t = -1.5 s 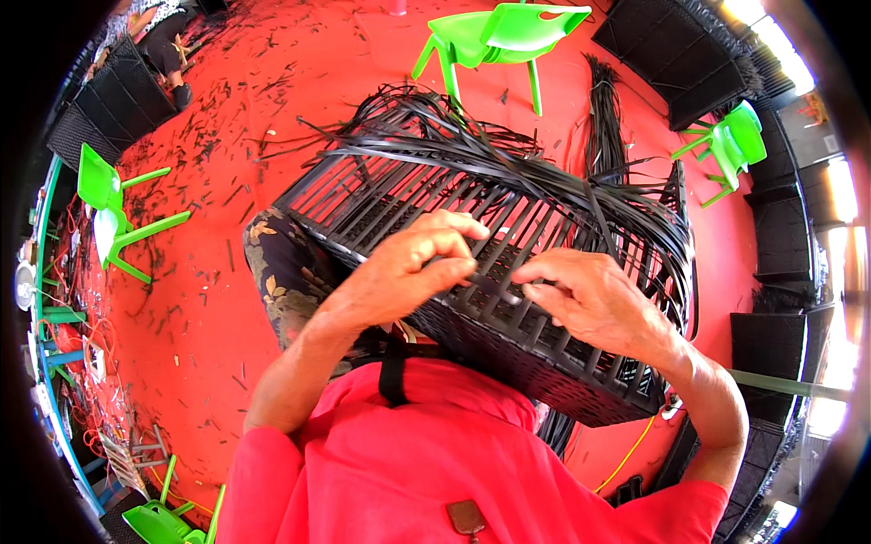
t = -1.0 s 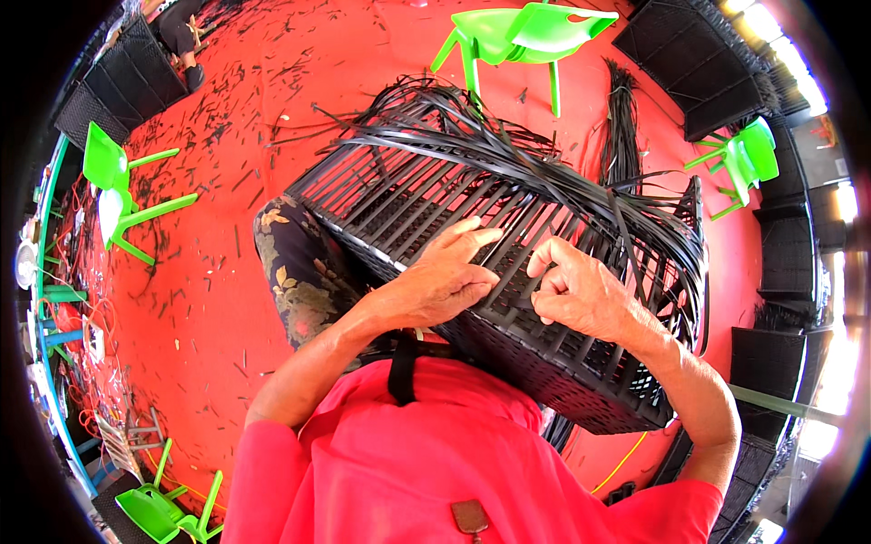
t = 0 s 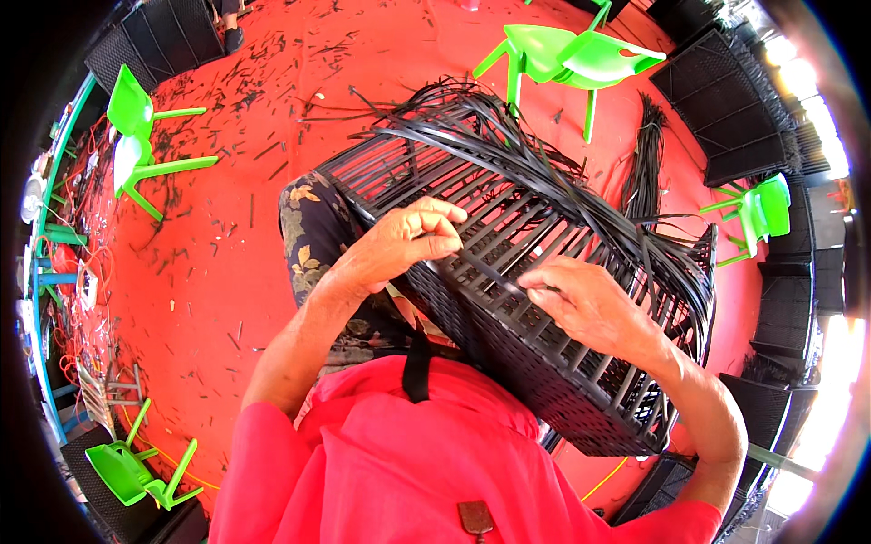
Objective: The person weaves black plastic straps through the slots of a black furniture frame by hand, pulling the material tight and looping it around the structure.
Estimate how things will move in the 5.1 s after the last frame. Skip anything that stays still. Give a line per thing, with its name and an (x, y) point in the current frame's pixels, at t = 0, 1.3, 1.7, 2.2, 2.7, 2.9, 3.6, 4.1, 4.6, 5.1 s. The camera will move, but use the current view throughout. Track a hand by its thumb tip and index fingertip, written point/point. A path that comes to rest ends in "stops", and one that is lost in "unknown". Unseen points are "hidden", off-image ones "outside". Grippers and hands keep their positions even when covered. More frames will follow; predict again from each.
black woven furniture frame: (510, 265) (503, 252) (499, 251) (503, 251) (500, 251) (497, 250) stops
black plastic weaving strap: (490, 272) (476, 255) (470, 250) (489, 261) (496, 253) (511, 229) (492, 249) (497, 241) (506, 238) (519, 230)
left hand: (463, 246)/(462, 254) (443, 232)/(444, 230) (443, 234)/(448, 240) (454, 255)/(475, 238) (460, 251)/(475, 243) (474, 248)/(474, 249) (474, 248)/(479, 241) (471, 250)/(491, 232) (473, 250)/(501, 230) (481, 252)/(504, 238)
right hand: (532, 295)/(529, 283) (513, 274)/(514, 263) (480, 250)/(486, 269) (494, 255)/(503, 270) (500, 258)/(506, 262) (506, 237)/(510, 255) (492, 249)/(505, 270) (497, 251)/(506, 268) (511, 243)/(508, 256) (517, 241)/(516, 251)

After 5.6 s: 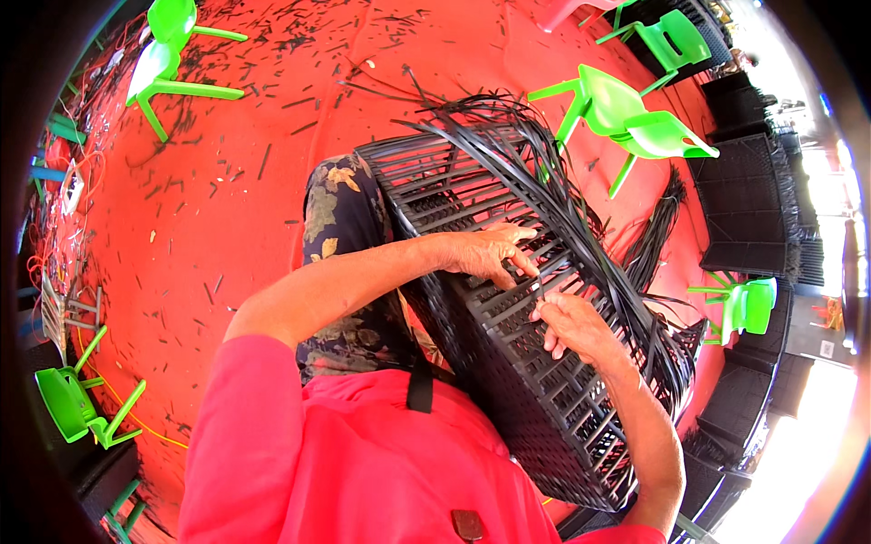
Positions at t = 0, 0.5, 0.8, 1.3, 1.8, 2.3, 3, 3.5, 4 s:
black plastic weaving strap: (539, 288) (535, 289) (534, 289) (528, 294) (527, 287) (512, 287) (467, 233) (494, 262) (498, 261)
left hand: (504, 293)/(533, 279) (500, 294)/(534, 274) (501, 293)/(534, 273) (503, 292)/(539, 269) (506, 285)/(531, 269) (498, 277)/(496, 270) (460, 181)/(452, 191) (473, 251)/(469, 253) (468, 262)/(480, 265)
right hand: (540, 302)/(536, 315) (533, 296)/(530, 316) (534, 290)/(530, 313) (525, 294)/(529, 320) (526, 292)/(529, 317) (520, 299)/(531, 318) (481, 229)/(464, 228) (520, 268)/(517, 267) (509, 272)/(515, 263)

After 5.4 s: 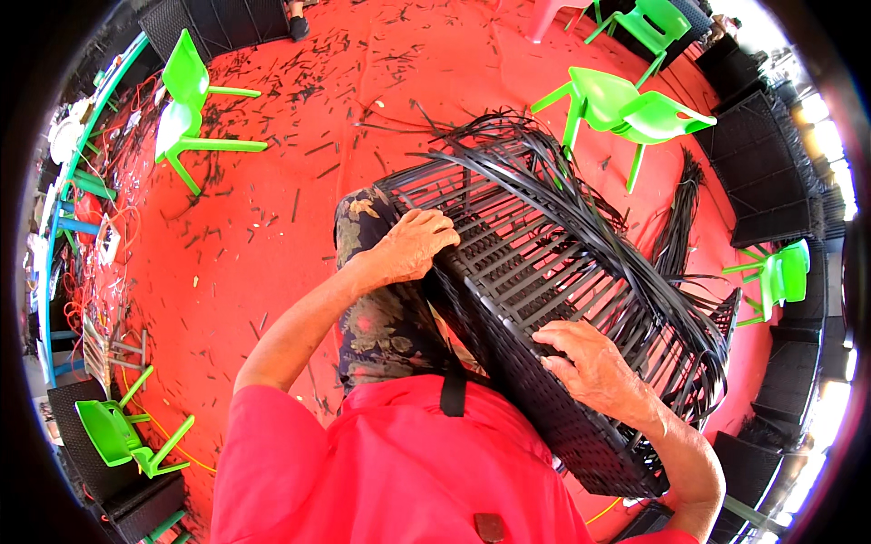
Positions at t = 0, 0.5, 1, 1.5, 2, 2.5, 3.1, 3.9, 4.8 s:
black woven furniture frame: (544, 288) (552, 291) (572, 296) (634, 329) (638, 345) (639, 347) (617, 335) (599, 325) (565, 291)
black plastic weaving strap: (470, 269) (417, 236) (310, 181) (587, 415) (639, 454) (622, 449) (604, 437) (587, 417) (585, 419)
left hand: (428, 249)/(454, 237) (390, 215)/(397, 202) (231, 200)/(229, 181) (580, 388)/(593, 384) (611, 415)/(619, 407) (610, 444)/(611, 430) (575, 433)/(601, 414) (560, 410)/(586, 392) (554, 419)/(579, 406)
right hand: (548, 363)/(542, 334) (631, 367)/(632, 337) (701, 396)/(707, 376) (687, 456)/(688, 446) (654, 489)/(661, 480) (624, 471)/(647, 454) (603, 471)/(622, 458) (594, 450)/(611, 432) (597, 433)/(598, 428)

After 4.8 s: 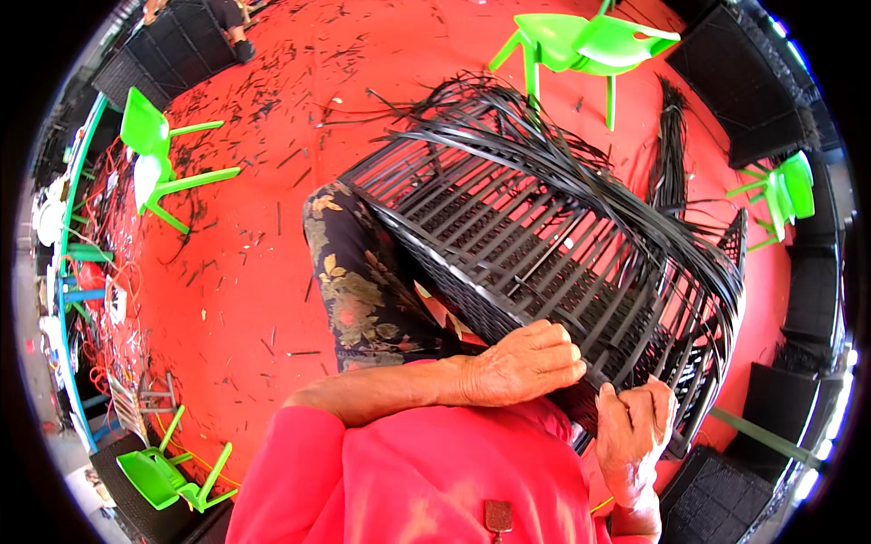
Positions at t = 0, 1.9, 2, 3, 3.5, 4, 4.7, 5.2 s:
black woven furniture frame: (544, 245) (576, 257) (571, 255) (600, 282) (613, 284) (605, 280) (583, 266) (578, 261)
black plastic weaving strap: (592, 381) (516, 313) (517, 310) (635, 386) (625, 382) (606, 381) (578, 357) (574, 357)
left hand: (559, 385)/(583, 368) (380, 217)/(398, 203) (382, 217)/(401, 203) (462, 292)/(479, 270) (600, 361)/(604, 349) (595, 363)/(589, 351) (561, 337)/(567, 330) (569, 338)/(556, 330)
right hand: (609, 395)/(608, 390) (621, 424)/(641, 398) (622, 425)/(642, 398) (705, 445)/(712, 434) (644, 414)/(656, 395) (630, 390)/(632, 387) (603, 357)/(608, 360) (592, 356)/(601, 357)

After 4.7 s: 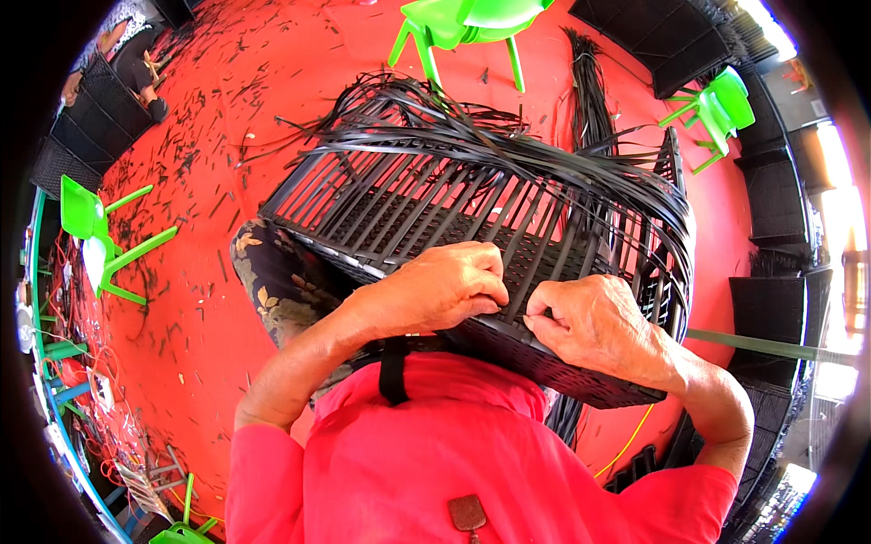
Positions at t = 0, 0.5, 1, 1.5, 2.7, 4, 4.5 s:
black woven furniture frame: (490, 228) (485, 225) (472, 223) (465, 222) (428, 219) (416, 214) (440, 216)
black plastic weaving strap: (512, 322) (509, 323) (483, 311) (457, 299) (419, 290) (373, 265) (374, 266)
left hand: (489, 306)/(494, 298) (498, 306)/(483, 301) (434, 285)/(439, 273) (448, 286)/(445, 281) (392, 286)/(388, 249) (360, 227)/(339, 243) (351, 226)/(334, 237)
right hand: (538, 316)/(546, 317) (526, 317)/(539, 315) (528, 341)/(553, 337) (476, 296)/(488, 292) (467, 320)/(447, 289) (407, 294)/(381, 257) (405, 297)/(381, 256)

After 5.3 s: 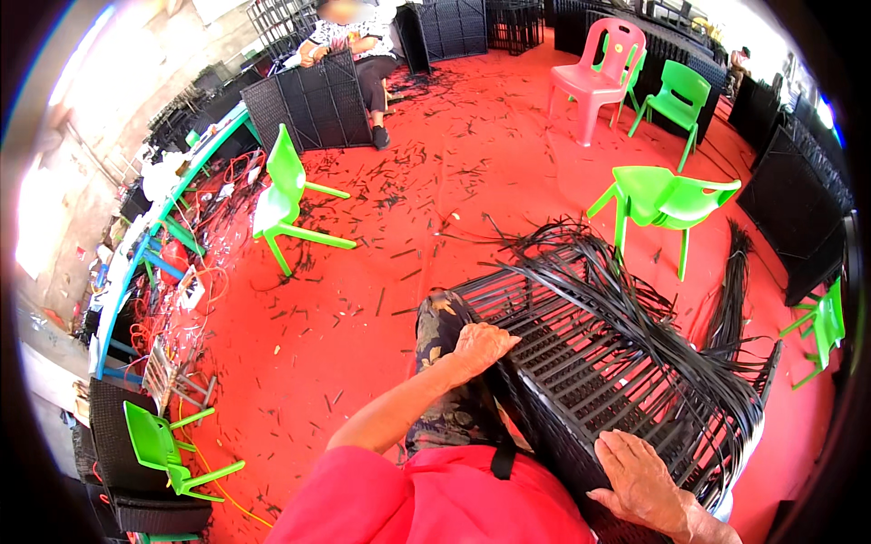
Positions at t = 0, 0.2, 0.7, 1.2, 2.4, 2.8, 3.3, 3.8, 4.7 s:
black woven furniture frame: (606, 367) (614, 377) (660, 427) (663, 414) (695, 435) (707, 462) (696, 438) (698, 343) (632, 285)
black plastic weaving strap: (544, 401) (550, 408) (613, 499) (645, 512) (648, 532) (648, 534) (655, 516) hidden hidden
left hand: (519, 336)/(497, 340) (521, 339)/(506, 340) (595, 443)/(608, 418) (621, 509)/(648, 485) (634, 530)/(667, 526) (634, 531)/(665, 521) (644, 509)/(679, 477) (527, 353)/(532, 275) (490, 361)/(471, 315)
right hand: (591, 498)/(600, 446) (635, 518)/(663, 461) outside/(674, 536) (635, 534)/(678, 518) (628, 532)/(656, 530) outside/(669, 542) (654, 523)/(646, 480) (678, 466)/(686, 407) (615, 434)/(683, 398)

